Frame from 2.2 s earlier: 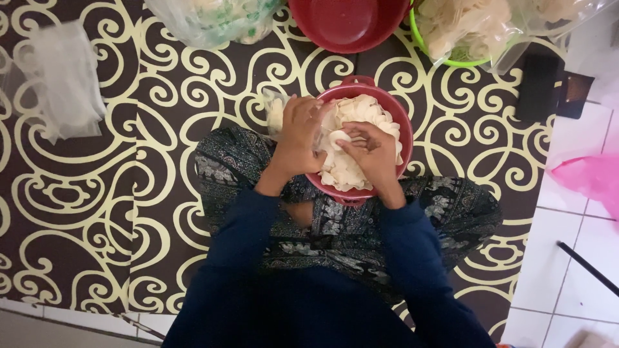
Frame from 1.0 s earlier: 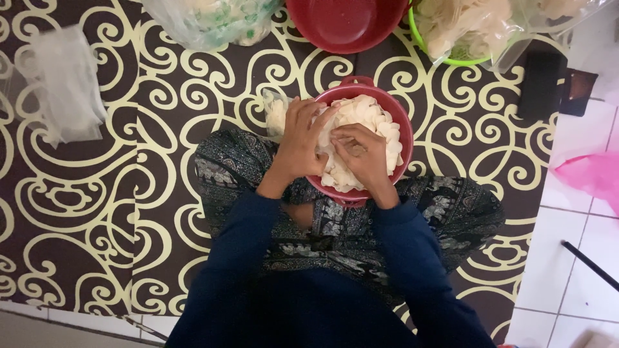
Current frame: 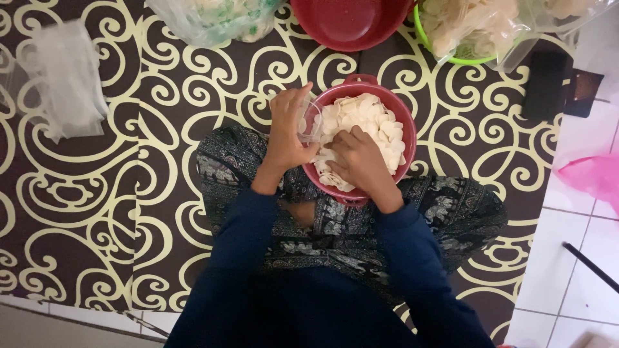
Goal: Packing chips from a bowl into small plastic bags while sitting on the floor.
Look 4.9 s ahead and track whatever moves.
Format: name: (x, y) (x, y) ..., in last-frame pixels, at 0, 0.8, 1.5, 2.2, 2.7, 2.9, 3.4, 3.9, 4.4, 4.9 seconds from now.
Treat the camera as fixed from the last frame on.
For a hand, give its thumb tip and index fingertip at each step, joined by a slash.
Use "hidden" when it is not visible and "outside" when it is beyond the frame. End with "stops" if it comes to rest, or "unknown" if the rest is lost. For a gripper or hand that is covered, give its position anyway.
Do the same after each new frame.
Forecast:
left hand: (313, 139)/(312, 84) (314, 140)/(314, 87) (315, 141)/(315, 88) (321, 150)/(338, 102) (317, 135)/(306, 81) (314, 135)/(304, 81) (314, 136)/(309, 83) stops
right hand: (331, 164)/(329, 148) (328, 160)/(325, 157) (327, 167)/(327, 158) (341, 138)/(339, 130) (337, 145)/(339, 137) (347, 165)/(346, 149) (339, 168)/(336, 155) (340, 161)/(341, 151) (334, 158)/(329, 141) (342, 146)/(339, 129)

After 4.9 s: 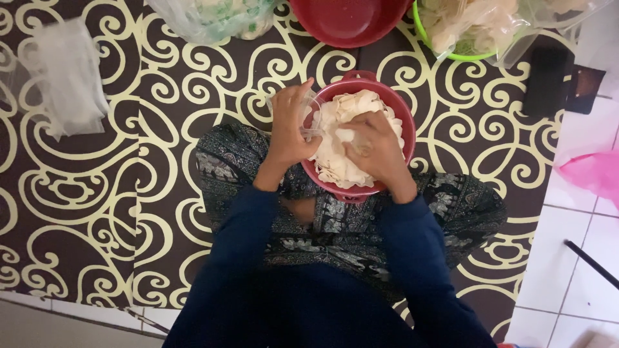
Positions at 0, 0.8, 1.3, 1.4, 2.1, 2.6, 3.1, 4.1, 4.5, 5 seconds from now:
small pinch of pale chips: hidden hidden hidden hidden (354, 122) (330, 131) hidden hidden hidden hidden
left hand: (314, 137)/(312, 80) (316, 139)/(311, 81) (316, 135)/(313, 84) (315, 135)/(312, 83) (318, 141)/(318, 88) (324, 148)/(334, 98) (314, 136)/(306, 82) stops
right hand: (342, 145)/(340, 128) (323, 165)/(325, 139) (318, 160)/(325, 147) (319, 157)/(323, 148) (356, 121)/(356, 115) (332, 134)/(330, 127) (335, 140)/(339, 122) (323, 153)/(346, 96) (334, 152)/(335, 116) (333, 150)/(341, 108)

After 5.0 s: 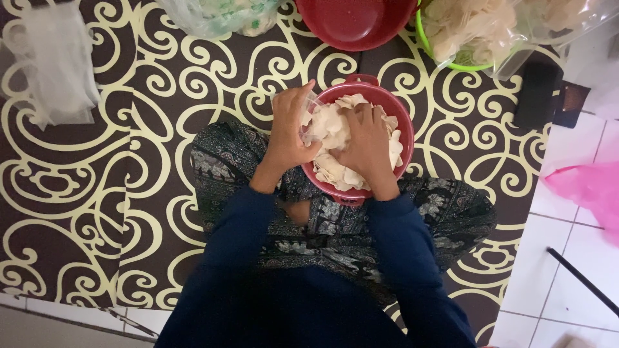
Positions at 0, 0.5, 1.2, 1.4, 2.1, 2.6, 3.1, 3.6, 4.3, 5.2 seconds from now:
handful of pale chips: hidden hidden (357, 127) (363, 124) (372, 125) (371, 127) (365, 132) (358, 129) (350, 129) (343, 127)
left hand: (314, 142)/(313, 83) (314, 139)/(315, 82) (315, 141)/(315, 84) (316, 140)/(317, 84) (316, 140)/(317, 84) (315, 141)/(318, 84) (315, 140)/(316, 83) (319, 143)/(320, 90) (327, 141)/(338, 94) (326, 142)/(342, 97)
right hand: (331, 152)/(340, 111) (343, 138)/(345, 118) (344, 134)/(348, 119) (345, 130)/(352, 116) (359, 125)/(362, 116) (357, 134)/(359, 118) (365, 120)/(354, 112) (364, 125)/(351, 114) (347, 123)/(347, 127) (345, 125)/(342, 111)

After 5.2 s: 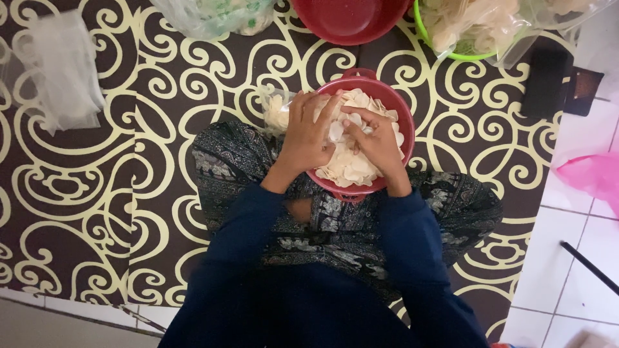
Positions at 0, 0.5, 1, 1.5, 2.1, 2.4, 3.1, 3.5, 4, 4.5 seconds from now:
small clear plastic bag of chips: (295, 116) (295, 116) (299, 113) (234, 107) (216, 160) (220, 132) (288, 103) (295, 111) (281, 102) (278, 101)
left hand: (327, 141)/(341, 94) (326, 140)/(342, 94) (324, 136)/(320, 85) (267, 111)/(194, 72) (136, 152)/(168, 71) (181, 135)/(176, 66) (304, 119)/(288, 70) (311, 132)/(312, 75) (306, 113)/(281, 70) (319, 115)/(302, 85)
right hand: (345, 123)/(343, 109) (350, 124)/(340, 110) (352, 118)/(349, 108) (345, 119)/(339, 113) (349, 118)/(344, 112) (354, 121)/(359, 102) (349, 131)/(345, 117) (345, 133)/(343, 118) (335, 129)/(343, 119) (341, 128)/(344, 113)

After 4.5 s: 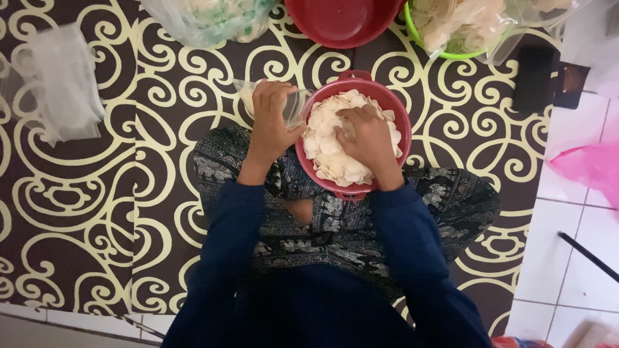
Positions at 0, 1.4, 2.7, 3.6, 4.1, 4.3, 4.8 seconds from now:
small clear plastic bag of chips: (273, 104) (291, 110) (292, 108) (292, 108) (292, 108) (293, 110) (296, 118)
left hand: (314, 117)/(296, 88) (303, 129)/(302, 84) (308, 127)/(304, 84) (304, 127)/(304, 83) (302, 127)/(303, 82) (307, 134)/(308, 86) (338, 141)/(327, 97)
right hand: (336, 129)/(338, 115) (333, 138)/(339, 123) (348, 127)/(349, 111) (366, 119)/(361, 105) (389, 98)/(367, 98) (383, 110)/(363, 97) (365, 126)/(350, 108)

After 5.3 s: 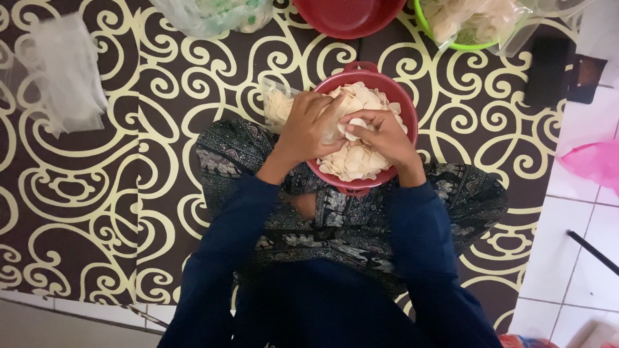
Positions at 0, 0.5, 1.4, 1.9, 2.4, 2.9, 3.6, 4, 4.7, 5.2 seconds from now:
small clear plastic bag of chips: (297, 114) (295, 113) (294, 113) (295, 113) (294, 114) (294, 113) (295, 114) (296, 109) (273, 98) (243, 104)
handful of pale chips: (354, 128) (345, 130) (346, 130) (346, 130) (342, 129) (341, 129) hidden hidden hidden hidden
left hand: (347, 136)/(347, 97) (345, 140)/(352, 99) (345, 138)/(353, 100) (346, 139)/(353, 100) (347, 136)/(353, 101) (343, 137)/(353, 100) (344, 135)/(352, 100) (339, 128)/(323, 74) (297, 104)/(254, 71) (209, 94)/(176, 40)
right hand: (353, 129)/(347, 121) (350, 129)/(345, 126) (355, 132)/(343, 124) (348, 129)/(342, 122) (347, 132)/(342, 125) (347, 129)/(342, 125) (347, 129)/(340, 117) (361, 109)/(355, 117) (355, 112)/(355, 108) (347, 120)/(346, 113)

